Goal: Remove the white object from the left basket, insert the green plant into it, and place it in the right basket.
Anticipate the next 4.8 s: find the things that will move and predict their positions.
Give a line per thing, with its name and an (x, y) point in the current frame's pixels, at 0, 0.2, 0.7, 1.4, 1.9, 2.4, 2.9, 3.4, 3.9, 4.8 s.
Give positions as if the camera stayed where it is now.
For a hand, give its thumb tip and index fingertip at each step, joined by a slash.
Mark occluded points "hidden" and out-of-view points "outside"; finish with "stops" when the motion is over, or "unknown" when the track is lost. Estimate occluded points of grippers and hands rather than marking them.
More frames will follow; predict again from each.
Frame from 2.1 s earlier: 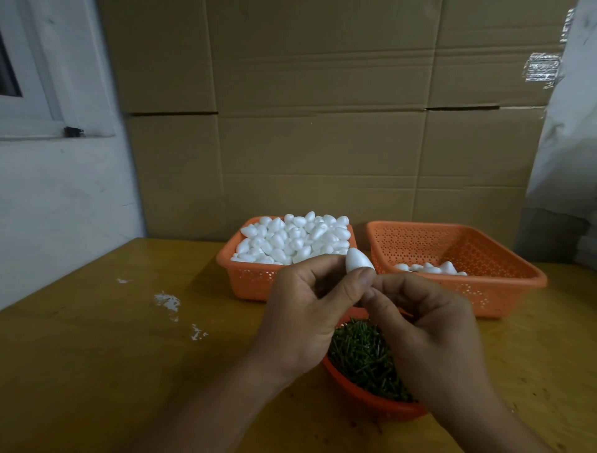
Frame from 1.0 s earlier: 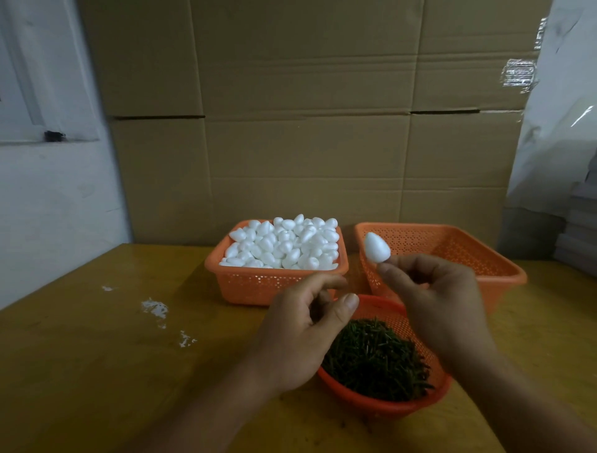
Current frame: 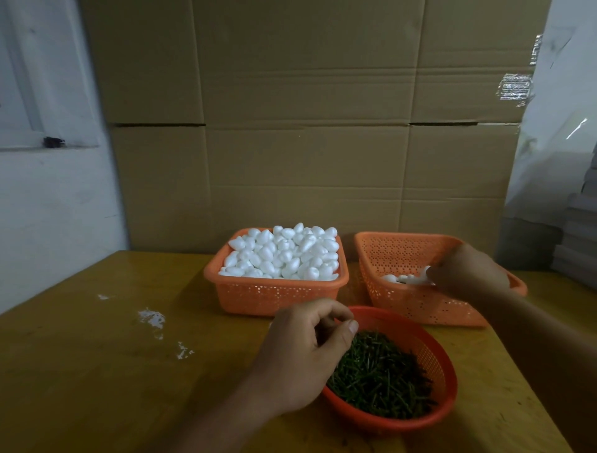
white foam egg: hidden hidden hidden hidden hidden (334, 286) (364, 322) (361, 310) (344, 298) (331, 288)
left hand: (357, 321)/(361, 322) (362, 320)/(359, 327) (308, 286)/(311, 286) (320, 272)/(312, 276) (326, 249)/(317, 247) (338, 299)/(339, 278) (362, 311)/(371, 293) (371, 329)/(374, 299) (342, 283)/(362, 309) (329, 273)/(359, 301)
right hand: (426, 272)/(437, 280) (438, 262)/(442, 278) (386, 315)/(373, 307) (381, 320)/(371, 314) (378, 325)/(369, 318) (376, 324)/(365, 314) (357, 346)/(364, 347) (351, 370)/(358, 362) (369, 375)/(372, 375) (372, 329)/(353, 336)

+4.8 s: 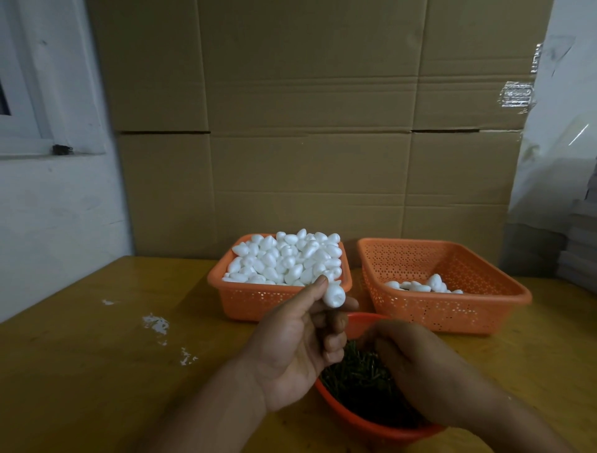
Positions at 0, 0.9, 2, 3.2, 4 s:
white foam egg: (334, 295) (342, 299) (351, 300) (384, 264) (426, 281)
short green stem: hidden (358, 306) hidden (389, 279) hidden
left hand: (332, 280)/(362, 309) (341, 282)/(358, 308) (363, 295)/(362, 323) (354, 300)/(367, 295) (382, 332)/(364, 358)
right hand: (375, 337)/(356, 344) (364, 326)/(362, 314) (350, 327)/(351, 331) (388, 284)/(386, 288) (430, 278)/(443, 284)

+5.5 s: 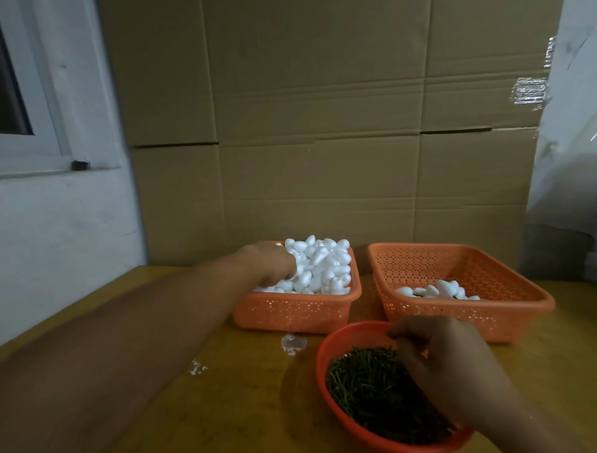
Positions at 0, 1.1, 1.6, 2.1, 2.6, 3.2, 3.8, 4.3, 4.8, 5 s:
white foam egg: hidden hidden (353, 319) (346, 310) (337, 308) (337, 318) (343, 322) (355, 308) (350, 305) (352, 304)
left hand: (290, 274)/(286, 269) (328, 274)/(327, 271) (352, 315)/(364, 306) (357, 323)/(358, 301) (336, 291)/(351, 308) (336, 289)/(337, 325) (343, 293)/(348, 330) (359, 316)/(368, 309) (359, 306)/(363, 320) (361, 300)/(360, 327)
right hand: (395, 342)/(377, 334) (393, 349)/(377, 342) (366, 393)/(388, 386) (375, 389)/(384, 390) (370, 357)/(357, 349) (375, 323)/(365, 319) (358, 337)/(356, 327) (370, 325)/(368, 326) (357, 329)/(357, 342) (357, 330)/(356, 343)

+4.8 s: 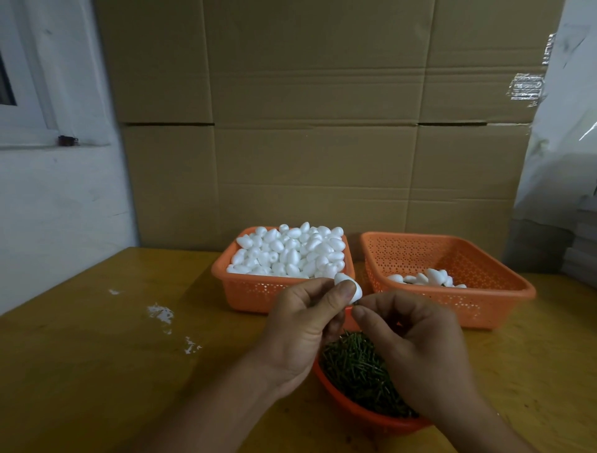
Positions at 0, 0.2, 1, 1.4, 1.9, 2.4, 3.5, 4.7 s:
white foam egg: (348, 287) (349, 286) (368, 272) (420, 253) (424, 274) (420, 278) hidden hidden
left hand: (356, 288)/(359, 303) (358, 283)/(356, 308) (365, 290)/(378, 302) (375, 315)/(375, 329) (368, 312)/(368, 335) (343, 285)/(333, 303) (301, 271)/(300, 264) (353, 304)/(357, 288)
right hand: (353, 311)/(353, 322) (353, 312)/(352, 323) (371, 294)/(368, 293) (426, 260)/(429, 275) (436, 266)/(443, 276) (398, 294)/(415, 317) (405, 302)/(429, 329) (358, 374)/(382, 371)

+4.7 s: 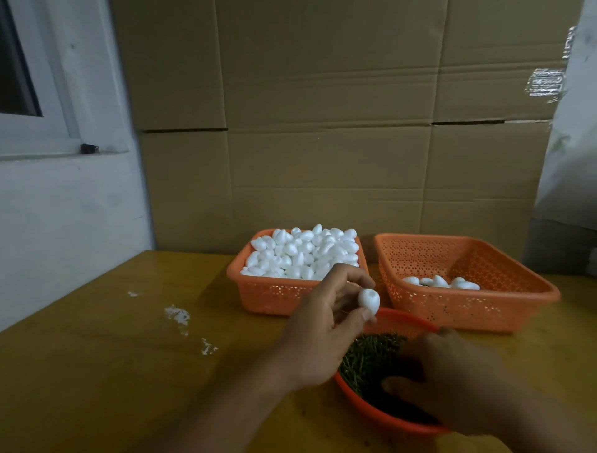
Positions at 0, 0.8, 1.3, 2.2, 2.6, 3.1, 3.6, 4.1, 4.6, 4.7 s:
white foam egg: (368, 301) (376, 301) (366, 299) (368, 304) (374, 311) (374, 299) (375, 297) (444, 263) (443, 277) (452, 279)
left hand: (370, 307)/(374, 291) (379, 299)/(387, 297) (360, 283)/(372, 297) (367, 284)/(378, 309) (376, 296)/(379, 312) (378, 295)/(386, 306) (377, 296)/(388, 306) (401, 336)/(396, 336) stops
right hand: (376, 378)/(401, 375) (389, 374)/(381, 368) (391, 322)/(393, 327) (379, 319)/(381, 315) (379, 323)/(376, 328) (378, 321)/(377, 330) (380, 317)/(379, 324) (454, 267)/(466, 285) (461, 269)/(471, 279) (455, 264)/(464, 280)

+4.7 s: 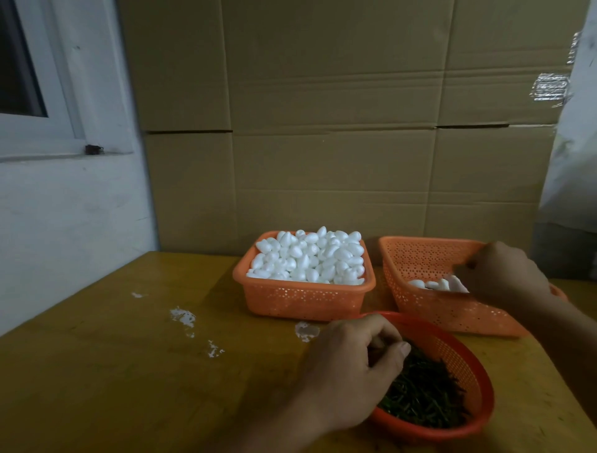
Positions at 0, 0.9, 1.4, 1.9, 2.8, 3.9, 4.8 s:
white foam egg: hidden hidden hidden hidden (357, 290) (383, 306) (367, 307)
left hand: (414, 341)/(406, 341) (303, 266)/(306, 260) (311, 280)/(306, 260) (303, 262)/(312, 253) (359, 295)/(372, 282) (394, 316)/(399, 299) (369, 287)/(375, 307)
right hand: (461, 267)/(470, 283) (427, 332)/(414, 321) (424, 336)/(414, 331) (421, 341)/(411, 336) (410, 349)/(395, 333) (388, 368)/(394, 364) (409, 320)/(403, 318)

